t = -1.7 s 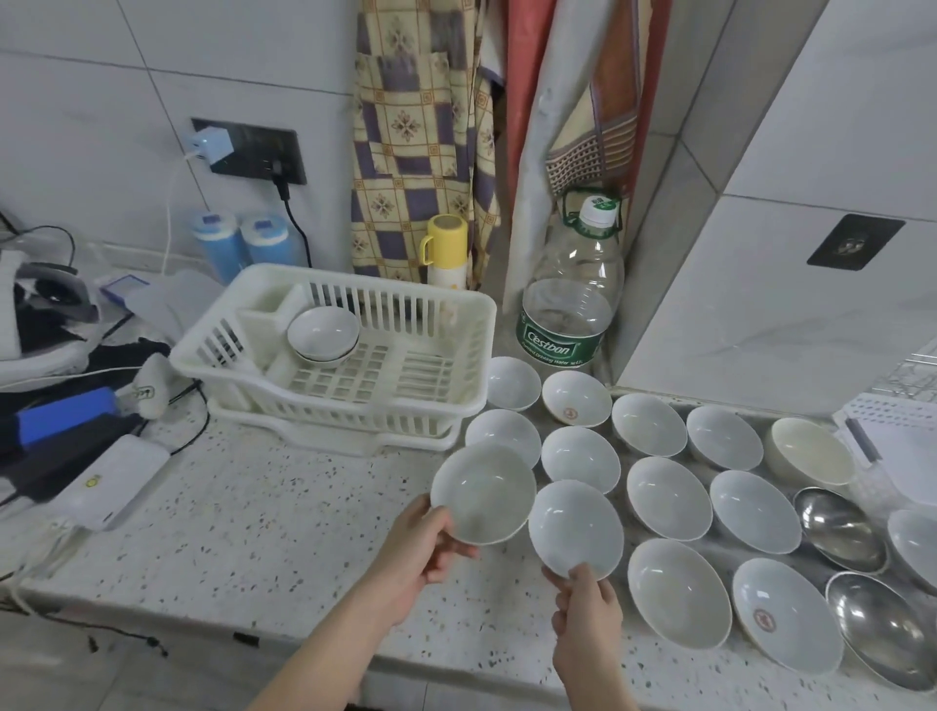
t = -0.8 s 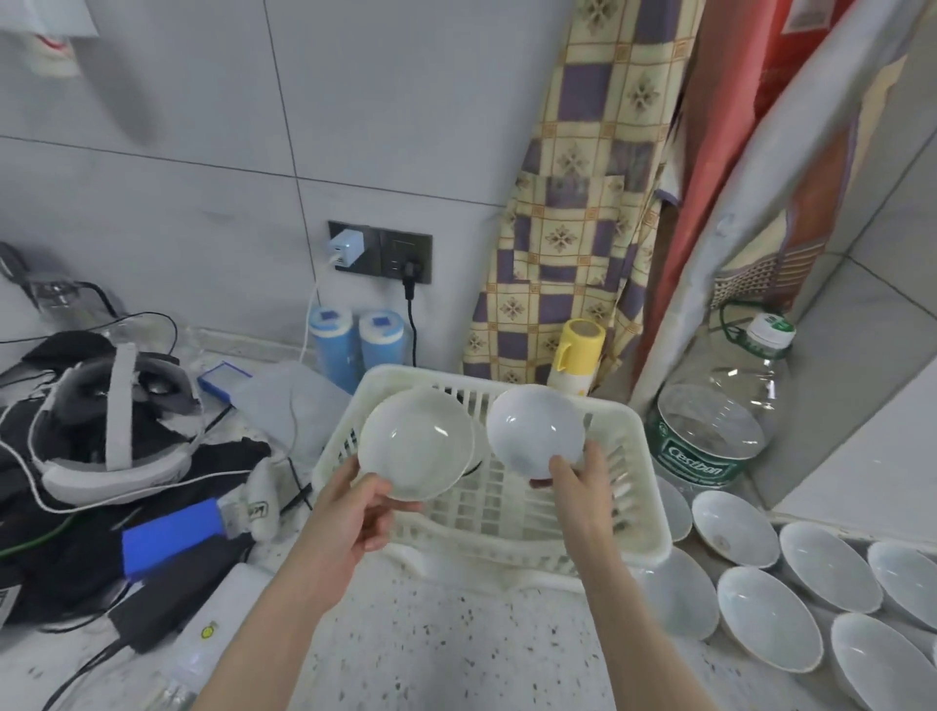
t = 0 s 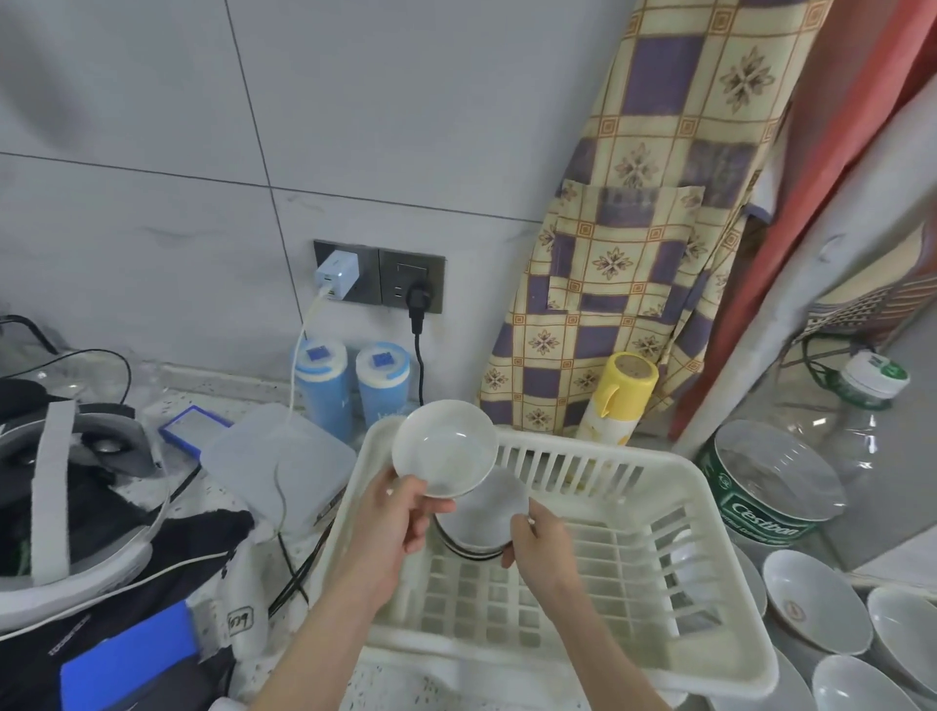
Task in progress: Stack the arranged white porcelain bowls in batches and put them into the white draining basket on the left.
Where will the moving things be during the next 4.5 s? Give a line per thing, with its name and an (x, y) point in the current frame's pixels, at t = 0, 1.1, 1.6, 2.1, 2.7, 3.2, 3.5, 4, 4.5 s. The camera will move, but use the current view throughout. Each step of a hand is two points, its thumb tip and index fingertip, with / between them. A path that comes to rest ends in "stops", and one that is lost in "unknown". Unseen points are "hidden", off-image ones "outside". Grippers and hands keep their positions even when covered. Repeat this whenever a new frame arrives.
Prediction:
off-white porcelain bowl: (445, 447) (483, 490) (479, 507) (479, 505) (481, 497) (477, 497) (468, 492) stops
white porcelain bowl: (485, 512) (483, 547) hidden hidden hidden hidden hidden hidden hidden
left hand: (420, 488)/(431, 466) (450, 513)/(447, 482) (451, 519)/(444, 481) (491, 538)/(460, 480) (495, 538)/(462, 477) (485, 542)/(461, 481) (457, 498)/(435, 473) outside outside
right hand: (523, 524)/(500, 502) (526, 507)/(512, 482) (527, 521)/(502, 506) (509, 517)/(504, 543) (514, 509)/(513, 522) (507, 515)/(503, 536) (565, 550)/(564, 537) outside outside

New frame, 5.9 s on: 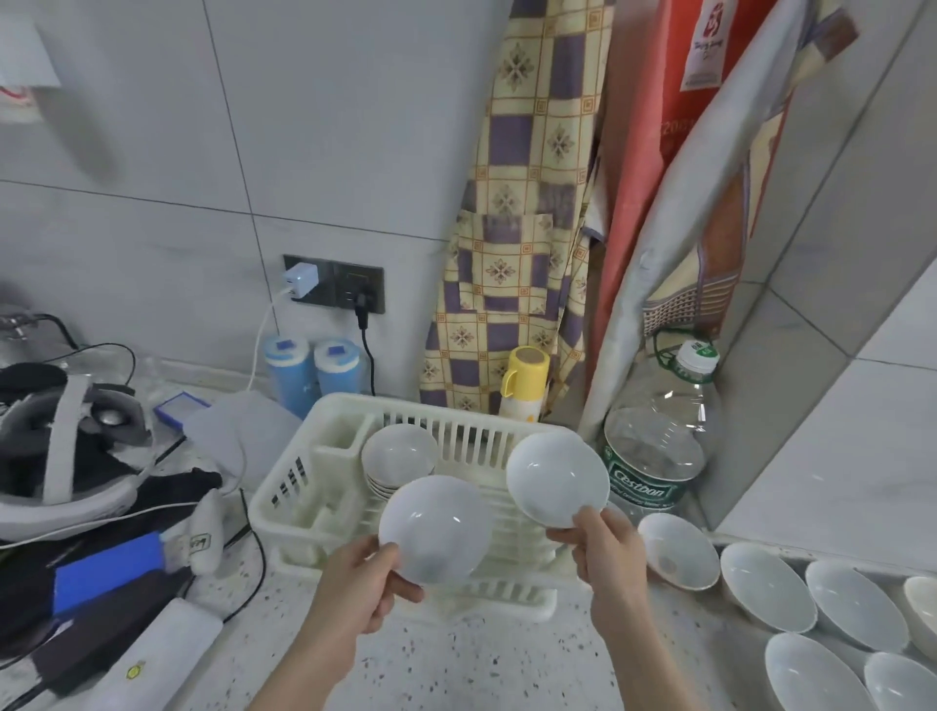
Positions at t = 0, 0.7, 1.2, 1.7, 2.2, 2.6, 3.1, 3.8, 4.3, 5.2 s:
white porcelain bowl: (435, 529) (398, 433) (398, 439) (397, 439) (426, 439) (470, 459) (485, 463) (473, 476) stops
white porcelain bowl: (558, 478) (483, 480) (476, 482) (476, 481) (472, 479) (468, 506) stops
left hand: (392, 562)/(406, 546) (371, 468)/(383, 457) (370, 468)/(380, 456) (366, 467)/(378, 455) (393, 465)/(404, 454) (441, 466)/(448, 461) (442, 475)/(436, 457) (443, 488)/(448, 503) (452, 492)/(455, 505) (434, 485)/(439, 500)
right hand: (577, 520)/(568, 521) (500, 509)/(496, 503) (485, 503)/(485, 503) (496, 509)/(491, 508) (502, 457)/(492, 458) (496, 474)/(491, 457) (507, 482)/(509, 467) (500, 484)/(507, 475) (495, 479)/(500, 485) (507, 473)/(500, 494)

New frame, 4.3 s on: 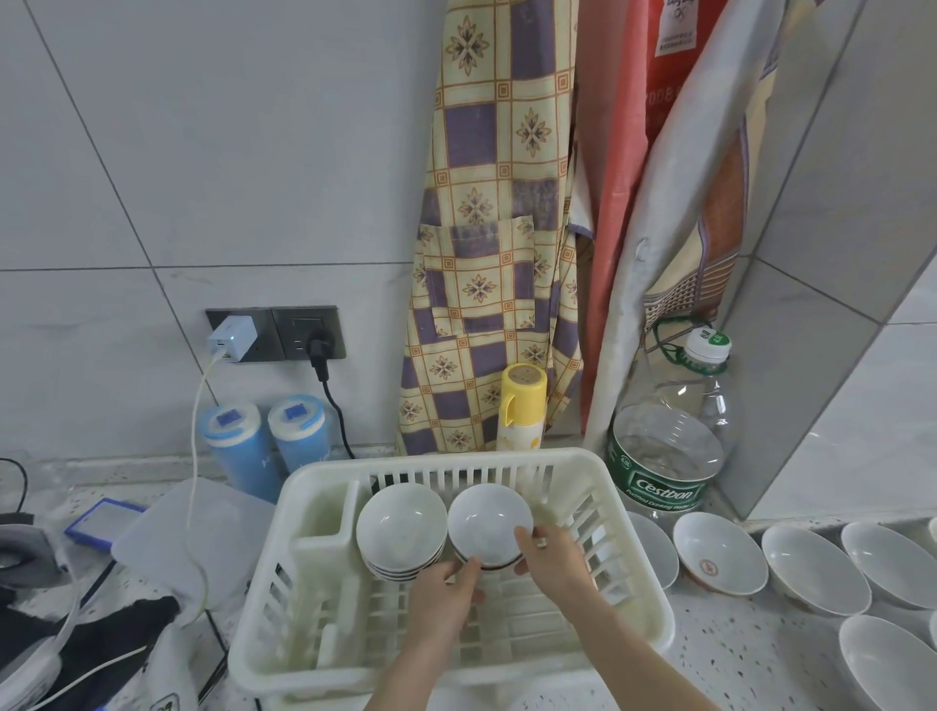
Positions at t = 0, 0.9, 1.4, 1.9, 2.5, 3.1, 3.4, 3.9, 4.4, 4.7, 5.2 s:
white porcelain bowl: (653, 551) (653, 551) (653, 551) (653, 551) (644, 548) (741, 616) (760, 587) (436, 528) (403, 495) (413, 488) (432, 493)
white bowl with red emblem: (720, 553) (720, 553) (720, 553) (720, 553) (718, 552) (812, 535) (856, 483) (620, 479) (509, 505) (501, 508) (499, 517)
left hand: (475, 557)/(483, 572) (453, 553)/(462, 570) (597, 569)/(604, 602) (693, 614)/(695, 632) (646, 584)/(637, 574) (701, 646)/(697, 634) (721, 639)/(706, 620) (418, 587)/(424, 564) (388, 547)/(396, 528) (394, 535)/(402, 517) (409, 536)/(419, 516)
right hand: (518, 526)/(523, 529) (535, 519)/(530, 545) (719, 533)/(703, 548) (751, 599)/(752, 616) (740, 589)/(729, 586) (841, 584)/(827, 582) (892, 550)/(881, 550) (655, 516)/(641, 503) (539, 529)/(542, 503) (535, 531)/(525, 502) (523, 535)/(514, 507)

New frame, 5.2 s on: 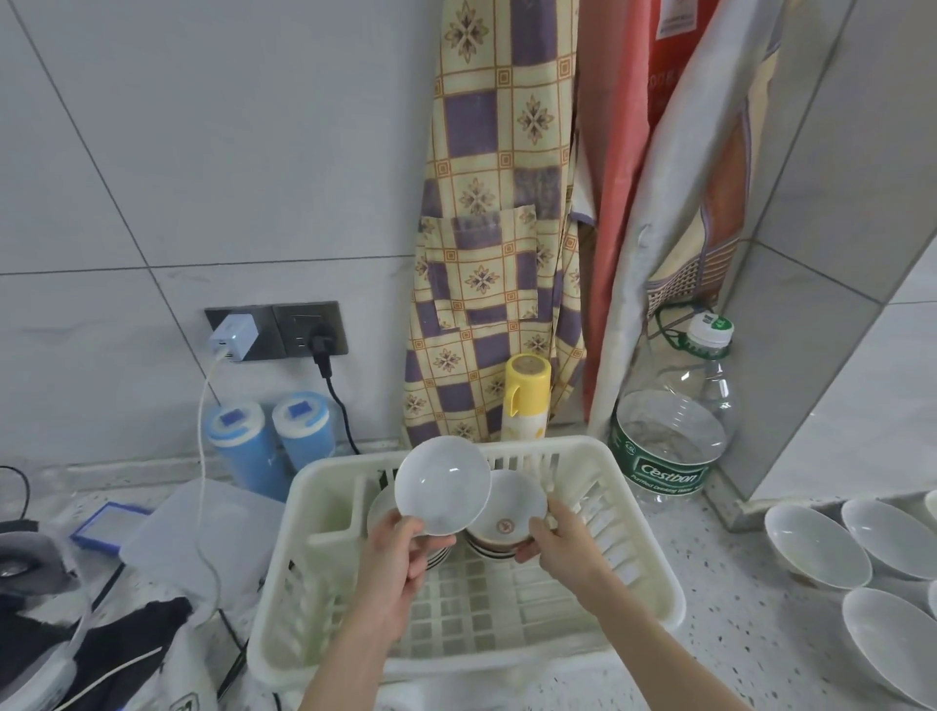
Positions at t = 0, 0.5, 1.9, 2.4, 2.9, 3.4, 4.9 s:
white porcelain bowl: (442, 485) (459, 493) (502, 501) stops
white bowl with red emblem: (508, 507) (515, 512) (499, 548) (499, 548) (499, 548) (499, 548) hidden
left hand: (421, 529)/(430, 509) (432, 531)/(438, 507) (488, 552)/(465, 506) (485, 556)/(475, 504) (476, 572)/(466, 511) (482, 571)/(473, 509) outside
right hand: (532, 523)/(522, 497) (529, 523)/(528, 501) (531, 511)/(524, 492) (531, 514)/(524, 490) (526, 511)/(532, 487) (525, 514)/(530, 488) outside

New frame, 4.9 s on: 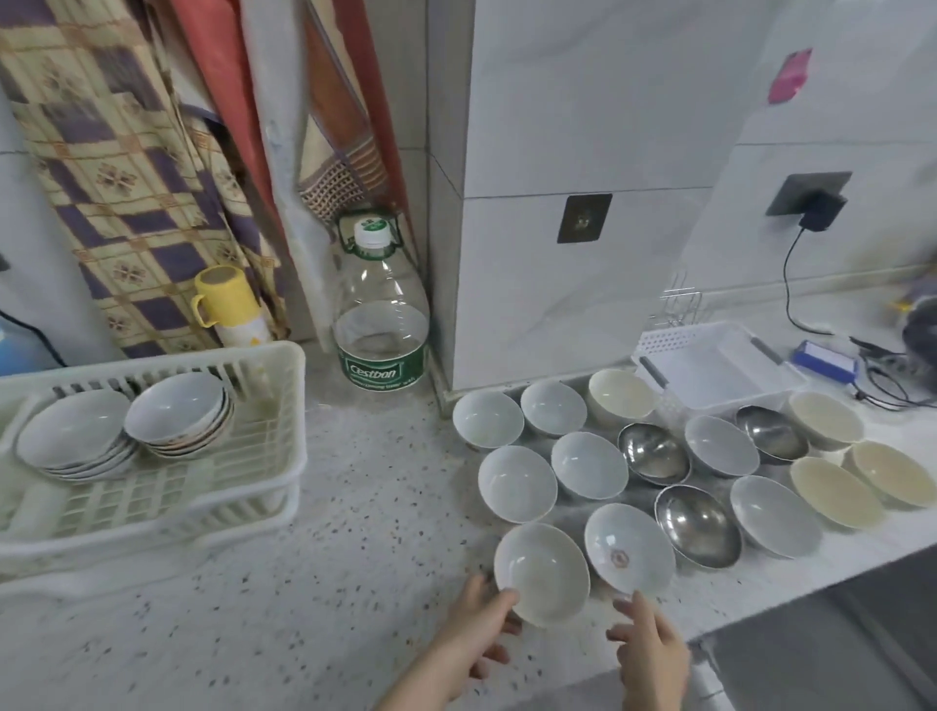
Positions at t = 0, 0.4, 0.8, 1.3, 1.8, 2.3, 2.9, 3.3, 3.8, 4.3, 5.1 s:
larger off-white porcelain bowl: (542, 573) (545, 576) (534, 578) (439, 491) (103, 468) outside outside outside outside (10, 446) (69, 470)
larger white bowl with red emblem: (630, 548) (630, 548) (630, 556) (547, 503) (309, 440) (128, 461) (118, 487) (142, 491) (165, 498) (164, 495) (166, 513)
left hand: (518, 587)/(504, 573) (517, 617)/(517, 580) (497, 611)/(498, 567) (404, 532)/(416, 498) (79, 525)/(82, 476) outside outside outside outside outside (13, 498)/(37, 486)
right hand: (632, 592)/(608, 604) (656, 586)/(658, 594) (650, 596)/(655, 581) (574, 540)/(565, 526) (339, 462)/(320, 457) (161, 457)/(152, 478) (143, 472)/(144, 497) (165, 477)/(158, 498) (176, 501)/(192, 507) (129, 518)/(191, 479) (123, 450)/(121, 487)

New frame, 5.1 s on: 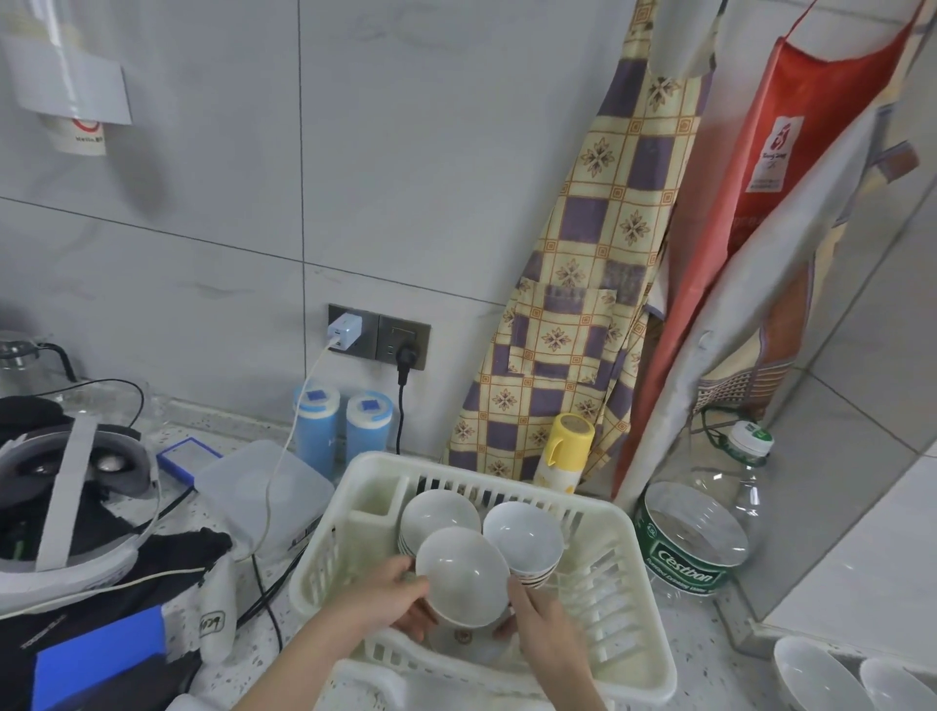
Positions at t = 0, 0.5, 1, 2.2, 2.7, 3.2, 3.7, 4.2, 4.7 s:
larger off-white porcelain bowl: (463, 578) (468, 594) (470, 613) stops
left hand: (423, 588)/(435, 581) (429, 600)/(440, 585) (417, 608)/(430, 624) (439, 634)/(434, 605) (431, 579)/(427, 590) (521, 611)/(545, 622) outside outside outside
right hand: (509, 578)/(499, 615) (504, 614)/(504, 650) (507, 617)/(505, 652) (500, 639)/(510, 653) (528, 593)/(524, 626) (711, 665)/(690, 678) outside outside outside

